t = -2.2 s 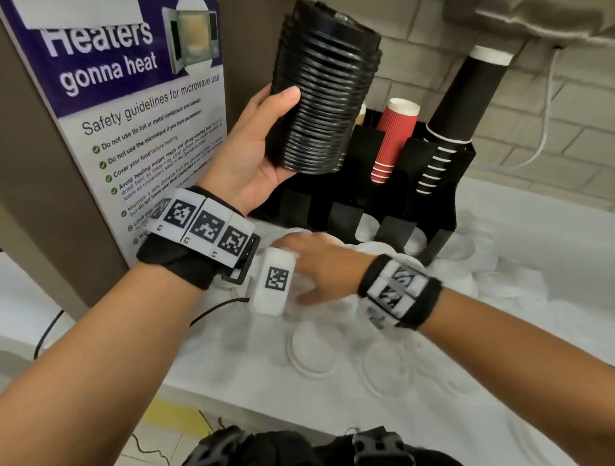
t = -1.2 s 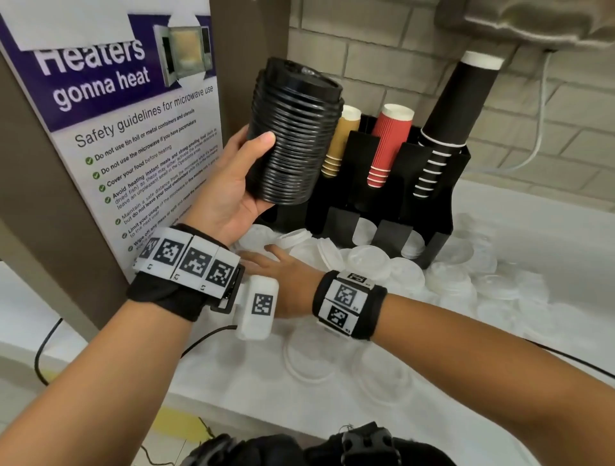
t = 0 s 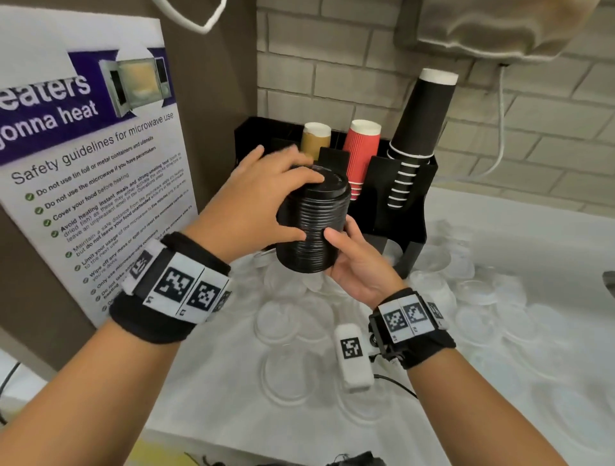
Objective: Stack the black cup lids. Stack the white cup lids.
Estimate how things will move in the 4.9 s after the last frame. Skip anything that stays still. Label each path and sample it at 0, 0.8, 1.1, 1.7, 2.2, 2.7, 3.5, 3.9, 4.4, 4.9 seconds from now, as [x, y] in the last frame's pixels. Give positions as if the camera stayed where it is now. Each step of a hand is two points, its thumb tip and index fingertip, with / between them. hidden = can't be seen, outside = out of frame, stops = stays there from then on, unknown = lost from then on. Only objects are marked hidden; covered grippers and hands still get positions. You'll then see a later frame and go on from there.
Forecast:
stack of black cup lids: [313, 219] [205, 328] [200, 328] [189, 333] [187, 333] [172, 313] stops
stack of white cup lids: [339, 245] [339, 245] [339, 245] [339, 245] [339, 245] [339, 245] [339, 233] [315, 212] [292, 249] [248, 212]
left hand: [308, 232]/[323, 172] [218, 270]/[189, 284] [207, 260]/[186, 289] [198, 271]/[171, 299] [195, 271]/[168, 297] [325, 238]/[338, 242] [294, 227]/[308, 225] [301, 209]/[288, 194] [302, 225]/[290, 186] [265, 194]/[271, 175]
right hand: [321, 232]/[319, 208] [236, 341]/[211, 299] [222, 341]/[216, 305] [223, 344]/[221, 333] [222, 338]/[225, 309] [339, 216]/[343, 215] [344, 222]/[352, 218] [341, 203]/[329, 192] [295, 271]/[302, 218] [278, 369]/[281, 333]

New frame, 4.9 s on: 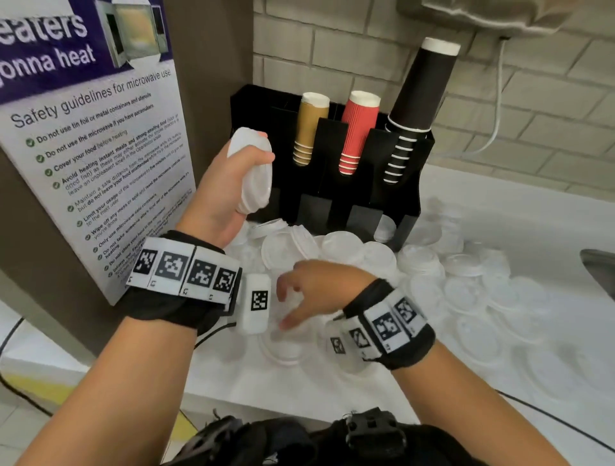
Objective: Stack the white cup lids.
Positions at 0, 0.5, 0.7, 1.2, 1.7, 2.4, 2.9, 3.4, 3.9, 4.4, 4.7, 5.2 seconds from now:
stack of white cup lids: [253, 171] [248, 169] [257, 175] [304, 212] [338, 212] [285, 190] [275, 195] [315, 203] [336, 208] [272, 176] [224, 163] [209, 170]
white cup lid: [288, 340] [292, 334] [296, 317] [324, 214] [327, 218] hidden hidden hidden hidden hidden hidden hidden
white cup lid: [310, 281] [310, 281] [310, 281] [310, 281] [310, 281] [310, 281] [306, 275] [333, 211] [332, 215] hidden hidden hidden
white cup lid: [281, 252] [281, 252] [281, 252] [281, 252] [281, 252] [281, 252] [281, 252] [281, 252] [281, 252] [281, 252] [281, 252] [249, 256]
left hand: [268, 155]/[273, 138] [272, 160]/[276, 137] [281, 163]/[283, 143] [312, 181]/[321, 185] [316, 174]/[331, 179] [289, 174]/[284, 158] [283, 171]/[279, 162] [310, 178]/[314, 172] [318, 186]/[329, 178] [282, 158]/[273, 145] [237, 140]/[248, 146] [231, 153]/[228, 136]
right hand: [278, 330]/[280, 299] [279, 357]/[267, 301] [294, 334]/[272, 293] [324, 227]/[330, 183] [319, 240]/[327, 191] [306, 308]/[296, 268] [302, 293]/[292, 258] [327, 223]/[336, 184] [321, 229]/[326, 189] [312, 199]/[301, 192] [252, 265]/[247, 246] [245, 276]/[234, 249]

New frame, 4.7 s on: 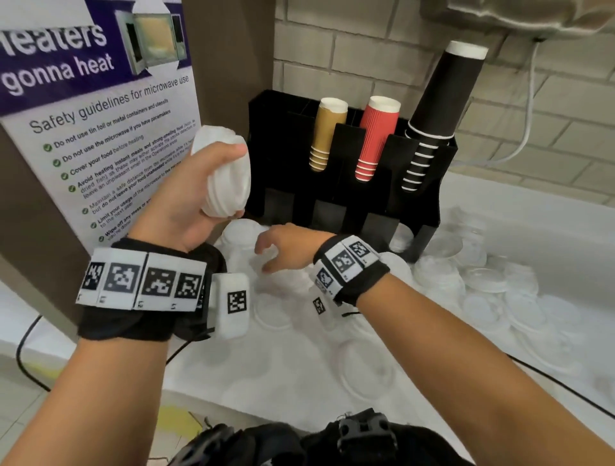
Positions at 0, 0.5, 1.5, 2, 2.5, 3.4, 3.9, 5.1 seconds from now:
stack of white cup lids: [224, 173] [219, 180] [292, 220] [271, 202] [220, 175] [226, 179] [268, 200] [257, 186]
white cup lid: [274, 269] [253, 265] [310, 221] hidden hidden hidden hidden hidden
white cup lid: hidden hidden hidden hidden [241, 234] [247, 235] [300, 195] hidden
left hand: [248, 146]/[257, 153] [241, 159]/[240, 143] [307, 186]/[309, 181] [290, 177]/[285, 165] [234, 144]/[231, 136] [243, 154]/[238, 139] [285, 180]/[278, 164] [276, 166]/[260, 147]
right hand: [262, 271]/[258, 251] [255, 281]/[246, 253] [303, 233]/[306, 186] [290, 204]/[288, 165] [263, 238]/[261, 223] [230, 233]/[234, 209] [301, 197]/[302, 169] [290, 266]/[308, 227]

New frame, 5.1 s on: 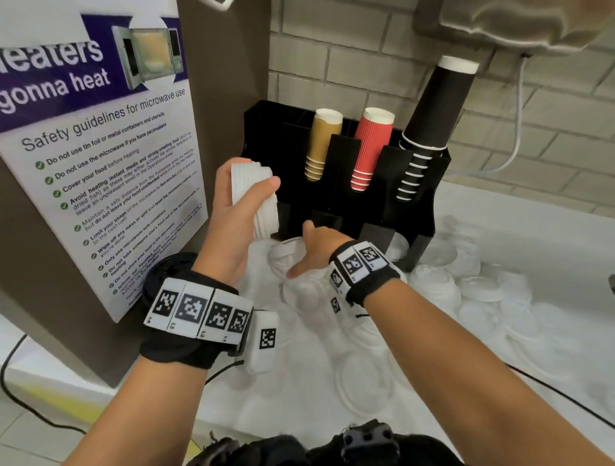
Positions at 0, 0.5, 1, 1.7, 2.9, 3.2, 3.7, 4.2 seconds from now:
stack of white cup lids: [255, 200] [247, 199] [244, 193] [276, 212] [291, 205] [288, 205] [295, 215] [314, 225]
white cup lid: [287, 256] [287, 256] [258, 257] [315, 227] hidden hidden hidden hidden
white cup lid: hidden hidden hidden [352, 268] [352, 268] [347, 269] [331, 221] [334, 227]
left hand: [275, 181]/[258, 161] [267, 177]/[249, 160] [263, 171]/[246, 155] [288, 197]/[279, 176] [303, 192]/[289, 169] [300, 191]/[283, 165] [313, 202]/[296, 180] [327, 212]/[320, 179]
right hand: [287, 277]/[305, 238] [242, 249]/[251, 211] [261, 293]/[266, 241] [312, 230]/[313, 195] [344, 218]/[345, 222] [343, 283]/[346, 247] [331, 232]/[328, 192] [328, 238]/[332, 193]

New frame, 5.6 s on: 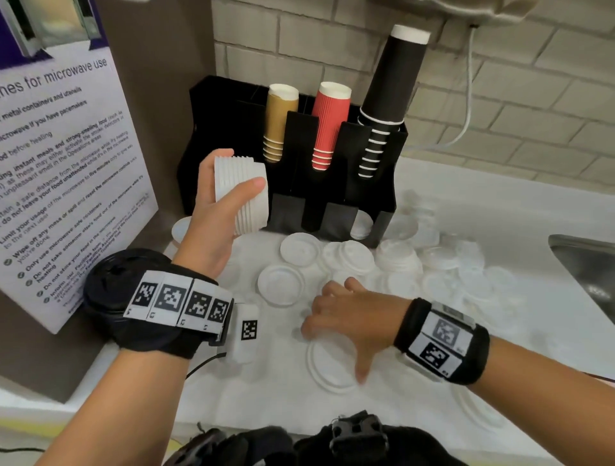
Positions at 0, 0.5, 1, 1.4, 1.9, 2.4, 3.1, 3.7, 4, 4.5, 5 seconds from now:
stack of white cup lids: [241, 194] [263, 212] [301, 225] [301, 227] [264, 204] [235, 195] [240, 197] [259, 208] [280, 225] [295, 231] [290, 220]
white cup lid: [335, 360] [321, 270] [325, 227] hidden hidden hidden hidden hidden hidden hidden hidden
white cup lid: hidden hidden hidden [347, 287] [343, 288] [313, 271] [261, 261] [261, 261] hidden hidden hidden
white cup lid: hidden hidden hidden hidden hidden hidden [328, 293] [291, 346] stops
white cup lid: hidden hidden hidden hidden hidden hidden hidden [332, 290] [327, 235] [319, 233] [314, 222]
left hand: [256, 181]/[234, 150] [278, 195]/[260, 172] [313, 215]/[299, 181] [315, 218]/[307, 183] [283, 195]/[259, 162] [251, 185]/[225, 152] [257, 185]/[228, 151] [274, 196]/[256, 166] [303, 214]/[280, 183] [308, 227]/[295, 186] [312, 222]/[291, 179]
right hand: [358, 382]/[305, 335] [324, 296]/[309, 243] [318, 241]/[329, 200] [318, 243]/[327, 196] [342, 301]/[324, 258] [318, 299]/[296, 262] [340, 320]/[310, 280] [337, 313]/[315, 274] [324, 256]/[330, 210] [314, 250]/[320, 199] [312, 234]/[315, 185]

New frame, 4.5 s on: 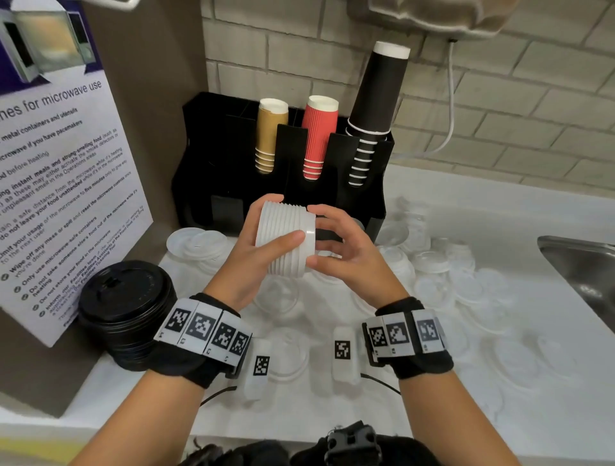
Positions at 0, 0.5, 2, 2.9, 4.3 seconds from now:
stack of white cup lids: [285, 239] [281, 229] [288, 232] [312, 247] [309, 241]
white cup lid: hidden hidden [338, 236] [336, 249] hidden
left hand: [297, 235]/[284, 196] [301, 230]/[280, 189] [306, 230]/[285, 193] [334, 258]/[310, 205] [328, 247]/[308, 201]
right hand: [304, 257]/[309, 208] [302, 242]/[303, 195] [344, 238]/[343, 204] [331, 251]/[334, 217] [381, 353]/[386, 311]

